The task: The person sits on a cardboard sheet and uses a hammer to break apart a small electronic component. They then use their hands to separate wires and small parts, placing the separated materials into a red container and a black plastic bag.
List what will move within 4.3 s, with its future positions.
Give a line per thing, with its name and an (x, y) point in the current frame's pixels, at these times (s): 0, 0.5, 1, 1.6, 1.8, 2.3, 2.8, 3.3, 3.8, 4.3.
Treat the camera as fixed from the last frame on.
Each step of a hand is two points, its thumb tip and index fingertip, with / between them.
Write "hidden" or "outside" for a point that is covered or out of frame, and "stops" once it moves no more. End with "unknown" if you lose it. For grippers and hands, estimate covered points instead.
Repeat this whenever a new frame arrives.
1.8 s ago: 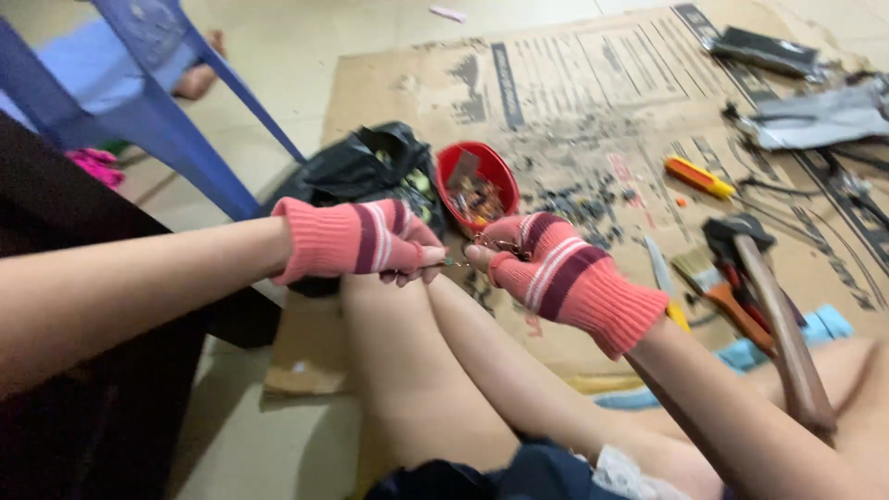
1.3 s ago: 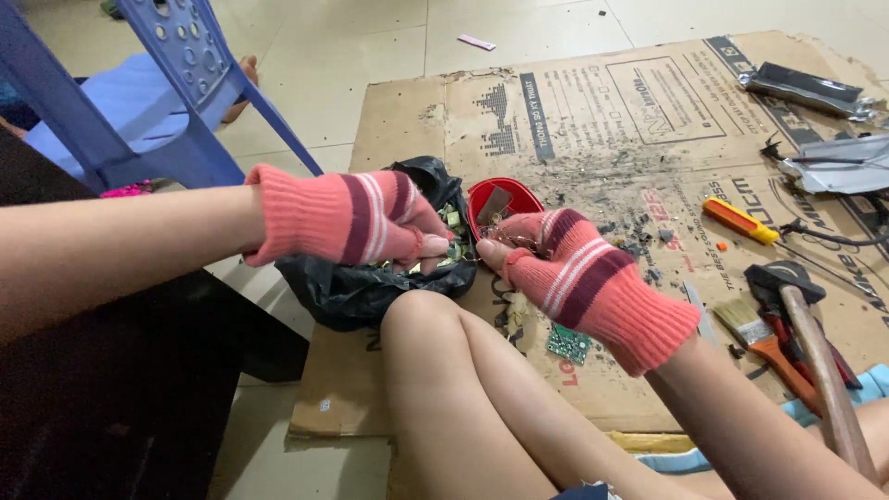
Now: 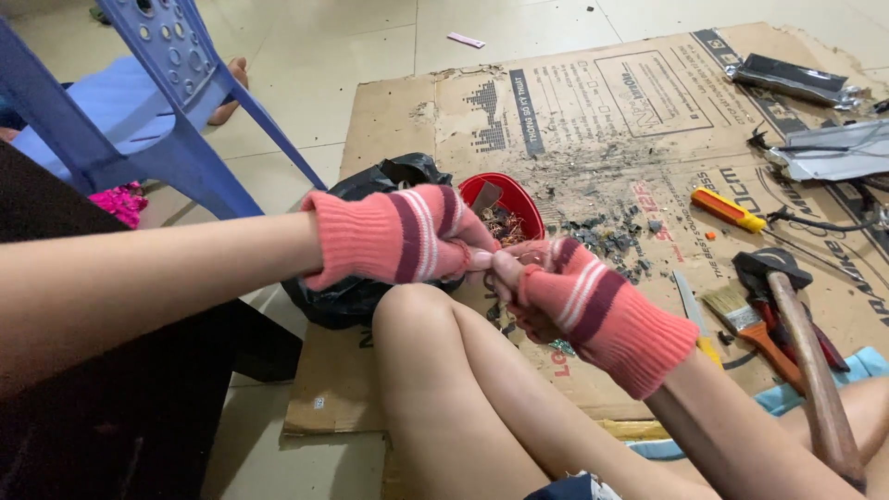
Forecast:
small green ring coil: hidden (482, 308) (437, 271) (480, 289) (509, 293) (578, 304) (647, 315) (653, 300) (659, 285) (666, 270)
tangle of thin copper wire: (528, 257) (521, 284) (485, 259) (521, 256) (559, 264) (652, 283) (717, 266) (690, 285) (701, 292) (726, 293)
left hand: (480, 254)/(478, 279) (464, 287)/(448, 321) (416, 259)/(397, 300) (459, 282)/(452, 297) (477, 269)/(489, 269) (579, 285)/(595, 292) (631, 315)/(628, 346) (613, 276)/(626, 285) (631, 280)/(638, 276) (660, 290)/(644, 280)
right hand: (499, 264)/(496, 277) (496, 290)/(501, 316) (456, 260)/(451, 286) (487, 273)/(476, 264) (497, 267)/(497, 272) (613, 273)/(600, 281) (670, 253)/(661, 275) (663, 287)/(647, 267) (655, 279)/(644, 280) (682, 272)/(680, 274)

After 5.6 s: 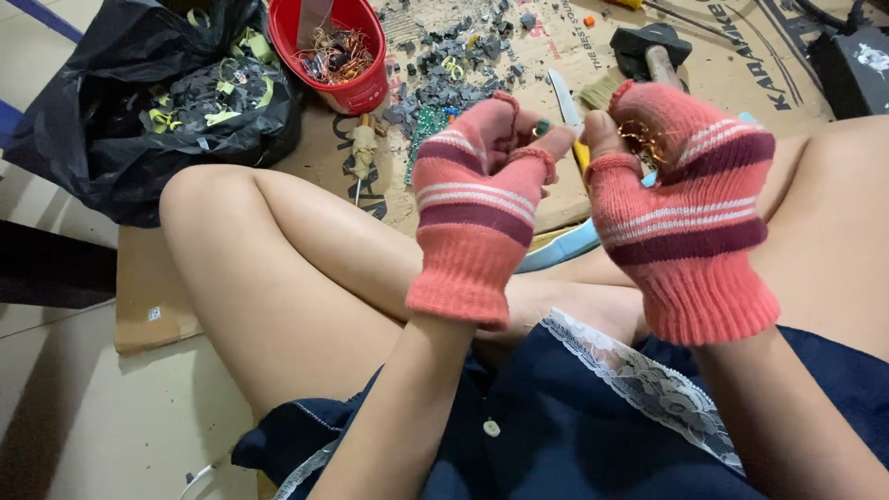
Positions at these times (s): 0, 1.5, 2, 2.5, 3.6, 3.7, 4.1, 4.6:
small green ring coil: (542, 128) (565, 152) (570, 147) (563, 180) (588, 225) (566, 209) (590, 225) (588, 230)
tangle of thin copper wire: (640, 139) (646, 128) (671, 111) (696, 110) (699, 70) (696, 72) (680, 56) (681, 62)
left hand: (565, 138)/(553, 136) (560, 167)/(567, 156) (557, 130)/(566, 180) (558, 178)/(555, 204) (576, 256)/(566, 263) (557, 209)/(556, 232) (577, 228)/(562, 243) (574, 254)/(565, 249)
right hand: (597, 113)/(597, 118) (610, 95)/(575, 113) (633, 93)/(647, 110) (659, 73)/(646, 109) (683, 38)/(666, 83) (642, 62)/(636, 91) (642, 35)/(637, 82) (642, 35)/(631, 95)

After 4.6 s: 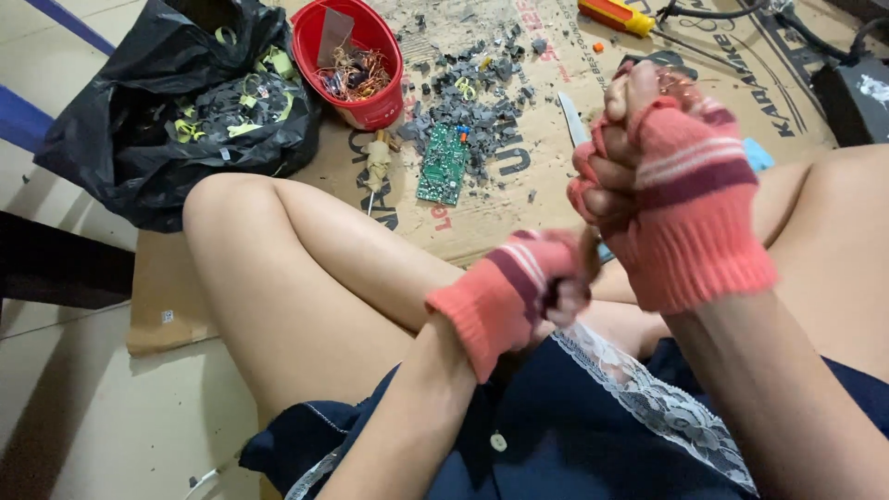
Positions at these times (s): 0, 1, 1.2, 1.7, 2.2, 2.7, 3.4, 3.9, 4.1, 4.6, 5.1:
small green ring coil: (589, 243) (539, 200) (541, 196) (545, 188) (548, 183) (587, 180) (543, 203) (537, 211) (533, 211) (524, 211) hidden
tangle of thin copper wire: (675, 86) hidden hidden hidden (581, 224) (635, 226) (629, 239) (627, 241) (624, 244) stops
left hand: (575, 266)/(567, 260) (530, 210)/(512, 220) (582, 257)/(569, 282) (490, 157)/(508, 177) (531, 153)/(540, 172) (596, 204)/(596, 186) (534, 184)/(546, 206) (562, 223)/(545, 230) (536, 208)/(541, 221) (547, 225)/(528, 222) (509, 214)/(525, 222)
right hand: (639, 61)/(628, 115) (706, 63)/(726, 88) outside/(704, 25) (634, 139)/(636, 149) (540, 222)/(540, 242) (587, 232)/(577, 250) (580, 242)/(565, 234) (598, 253)/(562, 236) (580, 251)/(568, 242) (586, 257)/(558, 246) (591, 260)/(577, 246)

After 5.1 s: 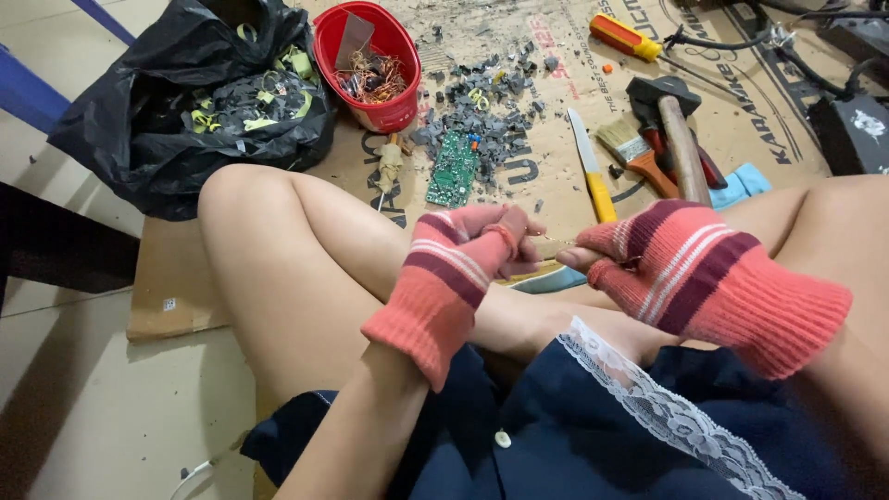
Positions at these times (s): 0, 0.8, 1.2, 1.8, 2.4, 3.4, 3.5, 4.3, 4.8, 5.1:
small green ring coil: hidden hidden (529, 264) hidden hidden (499, 212) hidden hidden hidden hidden
tangle of thin copper wire: (625, 261) (618, 273) (618, 275) (609, 282) (611, 252) (606, 245) (607, 247) (634, 271) (629, 243) (618, 219)
left hand: (522, 223)/(537, 232) (515, 235)/(511, 245) (519, 230)/(525, 243) (527, 243)/(532, 262) (526, 234)/(530, 253) (492, 188)/(507, 215) (513, 179)/(518, 211) (511, 196)/(531, 211) (520, 226)/(520, 223) (532, 236)/(518, 247)
right hand: (598, 273)/(584, 259) (585, 277)/(576, 275) (589, 284)/(570, 273) (587, 293)/(573, 287) (575, 258)/(590, 260) (572, 250)/(583, 252) (576, 252)/(589, 252) (604, 273)/(598, 270) (603, 248)/(577, 231) (568, 212)/(537, 203)

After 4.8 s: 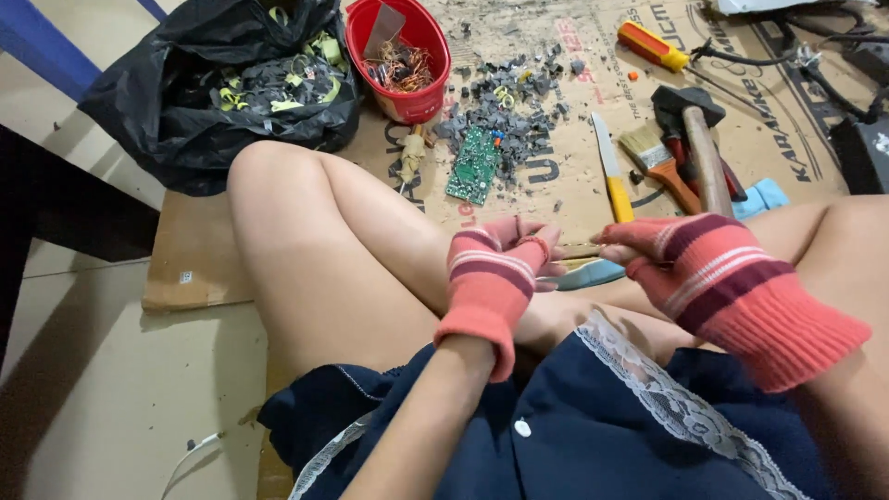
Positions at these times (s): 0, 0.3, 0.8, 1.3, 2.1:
tangle of thin copper wire: (658, 261) (657, 236) hidden hidden hidden
left hand: (550, 233)/(549, 230) (561, 245)/(545, 254) (585, 241)/(582, 233) (574, 240)/(577, 217) (457, 214)/(454, 201)
right hand: (630, 264)/(605, 244) (605, 224)/(573, 211) (689, 166)/(660, 192) (675, 163)/(666, 191) (776, 159)/(754, 160)

